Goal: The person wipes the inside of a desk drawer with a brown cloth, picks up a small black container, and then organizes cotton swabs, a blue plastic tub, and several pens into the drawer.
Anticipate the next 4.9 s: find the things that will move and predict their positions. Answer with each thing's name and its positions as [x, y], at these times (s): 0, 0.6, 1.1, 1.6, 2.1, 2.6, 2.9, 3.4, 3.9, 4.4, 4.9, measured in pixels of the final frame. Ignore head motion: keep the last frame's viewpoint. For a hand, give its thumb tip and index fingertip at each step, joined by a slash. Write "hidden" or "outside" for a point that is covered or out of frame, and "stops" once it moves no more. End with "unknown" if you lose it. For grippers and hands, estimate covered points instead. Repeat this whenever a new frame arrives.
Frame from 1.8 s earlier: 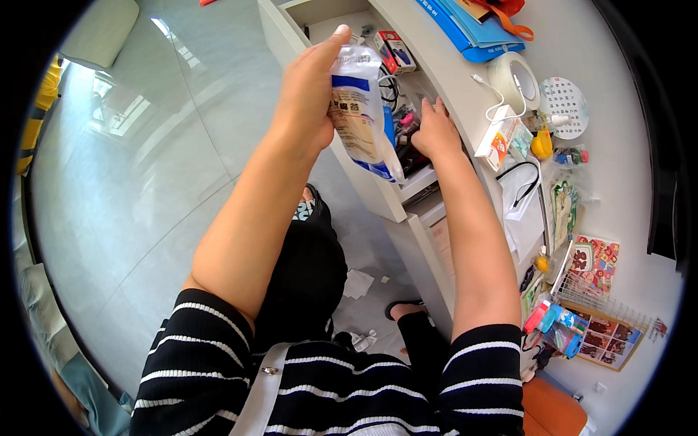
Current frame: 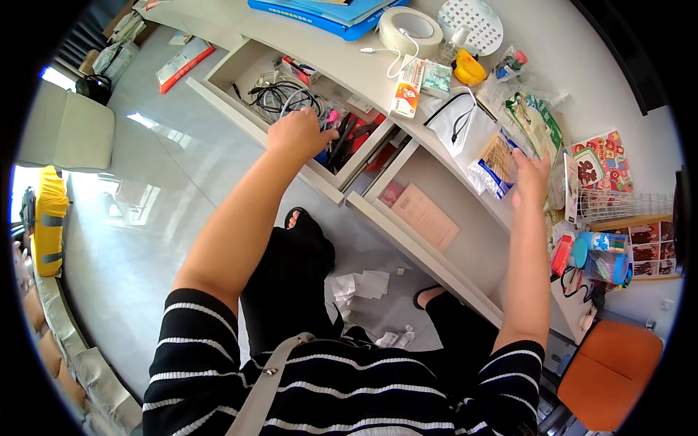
small blue plastic item: [323, 155] [328, 117] [330, 89] hidden hidden hidden hidden hidden hidden hidden hidden
white and orange carton: [408, 87] [408, 87] [408, 87] [408, 87] [404, 86] [447, 96] [454, 99] [443, 98] stops
round teal tub: [581, 253] [581, 253] [581, 253] [581, 253] [581, 253] [581, 253] [581, 253] [575, 251] [589, 255] [512, 254] [477, 267]
teal lid with white label: [579, 252] [579, 252] [579, 252] [579, 252] [579, 252] [579, 252] [579, 252] [578, 249] [593, 250] [522, 246] [492, 281]
left hand: [332, 135]/[305, 126] [332, 103]/[331, 110] [325, 87]/[325, 86] [332, 98]/[335, 89] [419, 115]/[379, 94] [443, 127]/[434, 132] [452, 138]/[426, 117] [448, 134]/[435, 129] [476, 160]/[451, 164] [515, 262]/[518, 234] [475, 228]/[497, 255]
right hand: [517, 149]/[539, 148] [496, 214]/[517, 185] [491, 228]/[506, 200] [490, 243]/[497, 217] [487, 278]/[493, 256] [503, 300]/[512, 280] [507, 290]/[514, 269] [571, 261]/[582, 261] [600, 255]/[594, 250] [526, 254]/[485, 249] [463, 282]/[513, 248]

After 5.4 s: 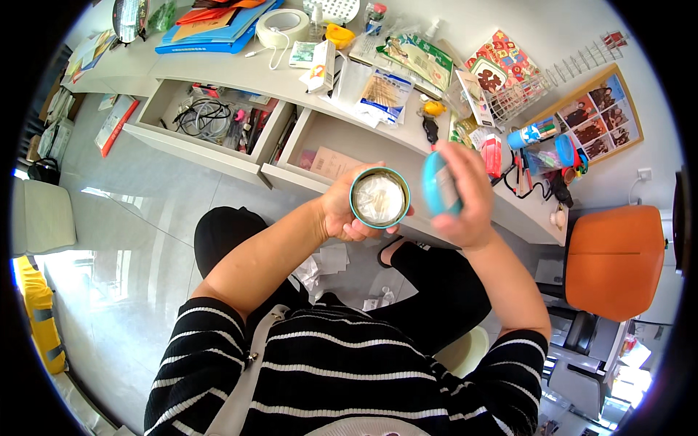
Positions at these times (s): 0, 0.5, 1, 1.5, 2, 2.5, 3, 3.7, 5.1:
round teal tub: [380, 198] [383, 197] [381, 183] [382, 185] [387, 194] [401, 202] [405, 187] [398, 187] [174, 94]
teal lid with white label: [440, 185] [442, 189] [409, 185] [398, 186] [389, 192] [410, 192] [405, 185] [402, 184] [173, 89]
left hand: [379, 159]/[407, 212] [374, 152]/[405, 192] [370, 146]/[392, 179] [365, 150]/[389, 186] [356, 143]/[404, 179] [373, 160]/[414, 205] [402, 180]/[391, 183] [400, 183]/[387, 185] [171, 93]/[168, 97]
right hand: [430, 219]/[441, 145] [483, 181]/[433, 160] [391, 214]/[421, 154] [374, 220]/[407, 158] [399, 199]/[409, 159] [423, 174]/[397, 185] [425, 184]/[409, 183] [426, 174]/[406, 182] [352, 168]/[340, 174]

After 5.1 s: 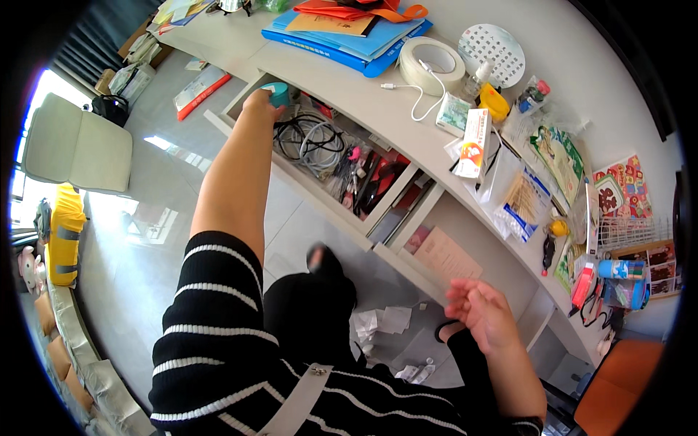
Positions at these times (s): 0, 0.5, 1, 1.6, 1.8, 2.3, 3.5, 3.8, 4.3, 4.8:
round teal tub: [276, 96] [291, 92] stops
teal lid with white label: [275, 89] [290, 90] stops
red and white packet: [583, 283] [583, 283] [581, 279] [567, 271] stops
bunch of black and red pens: [590, 303] [590, 303] [590, 303] [590, 303] [592, 299] [596, 290] [521, 313] [519, 312] [525, 314] [516, 293]
red pen and black pen bunch: hidden hidden [603, 308] [603, 308] [603, 308] hidden [604, 290] [603, 283] [563, 338] [534, 308]
left hand: [270, 89]/[265, 91] [262, 94]/[263, 86] [453, 179]/[452, 144] [526, 294]/[523, 275] [518, 286]/[515, 276] [513, 295]/[511, 289] [526, 289]/[526, 300] [527, 294]/[527, 300] [536, 304]/[539, 301] [527, 288]/[531, 289]
right hand: [473, 291]/[454, 283] [479, 299]/[465, 290] [576, 286]/[590, 284] [572, 278]/[576, 279] [575, 292]/[579, 297] [594, 300]/[596, 302] [595, 301]/[597, 303] [594, 291]/[594, 297] [552, 345]/[541, 347] [524, 310]/[533, 293]

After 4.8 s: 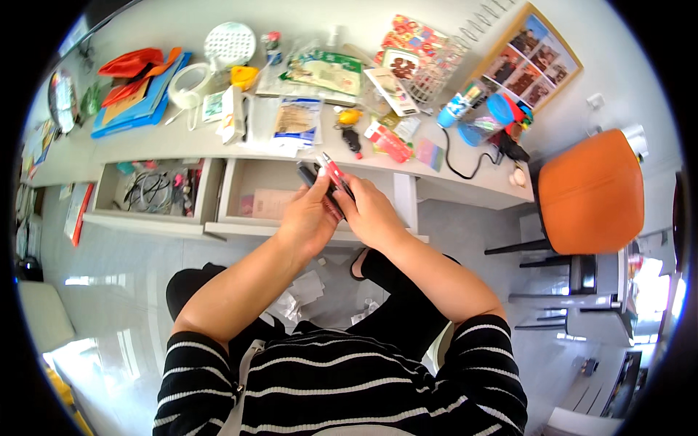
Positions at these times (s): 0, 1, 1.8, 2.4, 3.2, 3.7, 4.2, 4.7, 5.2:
bunch of black and red pens: [317, 185] [190, 202] [185, 191] stops
blue tube of markers: [461, 104] [461, 104] [460, 109] [385, 153] [226, 161] [122, 186] [128, 176] [121, 180] [121, 180]
clear pen jar with blue base: [483, 123] [483, 123] [483, 123] [483, 123] [498, 128] [436, 160] [378, 169] [246, 193] [253, 272]
blue jar lid: [501, 109] [501, 109] [501, 109] [501, 109] [534, 123] [499, 133] [453, 129] [283, 150] [270, 262]
left hand: [322, 175]/[328, 173] [190, 186]/[185, 186] [172, 167]/[163, 161] [383, 197]/[371, 151] [245, 185]/[232, 163] [126, 170]/[131, 181] [127, 154]/[124, 168] [197, 191]/[243, 187] [220, 249]/[268, 240]
right hand: [337, 192]/[343, 176] [322, 249]/[314, 221] [454, 108]/[469, 112] [391, 159]/[397, 135] [514, 120]/[532, 114] [494, 149]/[502, 120] [430, 154]/[449, 98] [255, 187]/[284, 116] [254, 298]/[226, 243]

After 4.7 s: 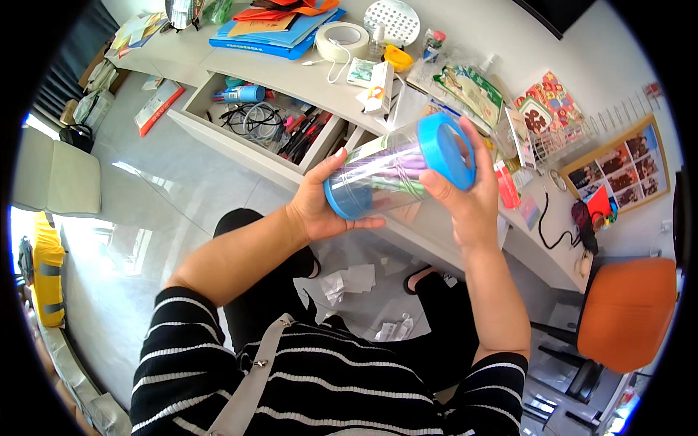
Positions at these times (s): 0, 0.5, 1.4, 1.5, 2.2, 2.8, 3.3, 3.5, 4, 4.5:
bunch of black and red pens: [302, 135] [302, 135] [302, 135] [302, 135] [302, 135] [302, 135] [302, 135] [302, 135] [302, 135] [292, 147]
red pen and black pen bunch: hidden hidden hidden hidden hidden hidden [270, 78] [260, 95] [235, 91] [226, 92]
clear pen jar with blue base: [389, 171] [370, 247] [287, 113] [288, 111] [252, 87] [254, 89] [281, 109] [281, 109] [253, 97] [246, 93]
blue jar lid: [448, 152] [417, 266] [384, 88] [373, 87] [375, 97] stops
left hand: [342, 145]/[382, 163] [338, 211]/[385, 224] [246, 109]/[282, 105] [247, 107]/[283, 103] [270, 105]/[228, 79] [266, 107]/[229, 83] [290, 131]/[255, 88] [289, 130]/[255, 90] [267, 110]/[230, 92] [259, 106]/[223, 91]
right hand: [427, 175]/[460, 122] [392, 281]/[419, 221] [353, 87]/[383, 54] [340, 85]/[366, 49] [286, 75]/[290, 65] [297, 137]/[294, 134] [267, 78]/[272, 70] [256, 102]/[261, 89] [307, 120]/[306, 116] [300, 141]/[299, 140]

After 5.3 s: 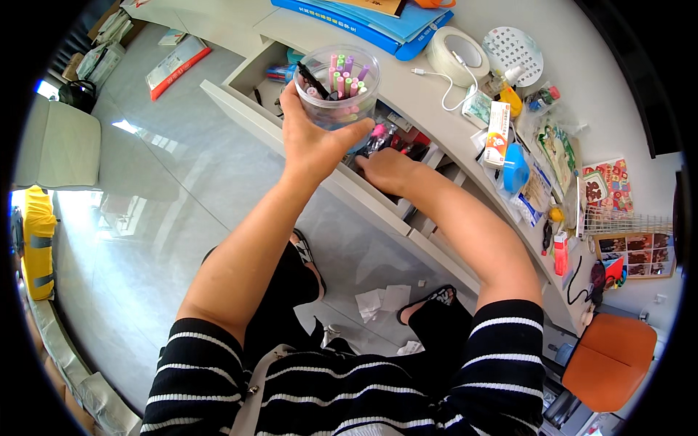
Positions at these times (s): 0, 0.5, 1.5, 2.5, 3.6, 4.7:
bunch of black and red pens: [365, 166] [461, 125] [400, 125] [391, 112] hidden [346, 77]
clear pen jar with blue base: [337, 89] [348, 93] [392, 126] [382, 115] hidden [349, 90]
left hand: [370, 122]/[308, 78] [374, 129]/[313, 77] [394, 160]/[365, 92] [395, 154]/[352, 88] unknown
right hand: [367, 172]/[370, 172] [458, 120]/[466, 106] [412, 108]/[407, 99] [403, 114]/[405, 95] [381, 155]/[373, 153] [435, 117]/[432, 120]

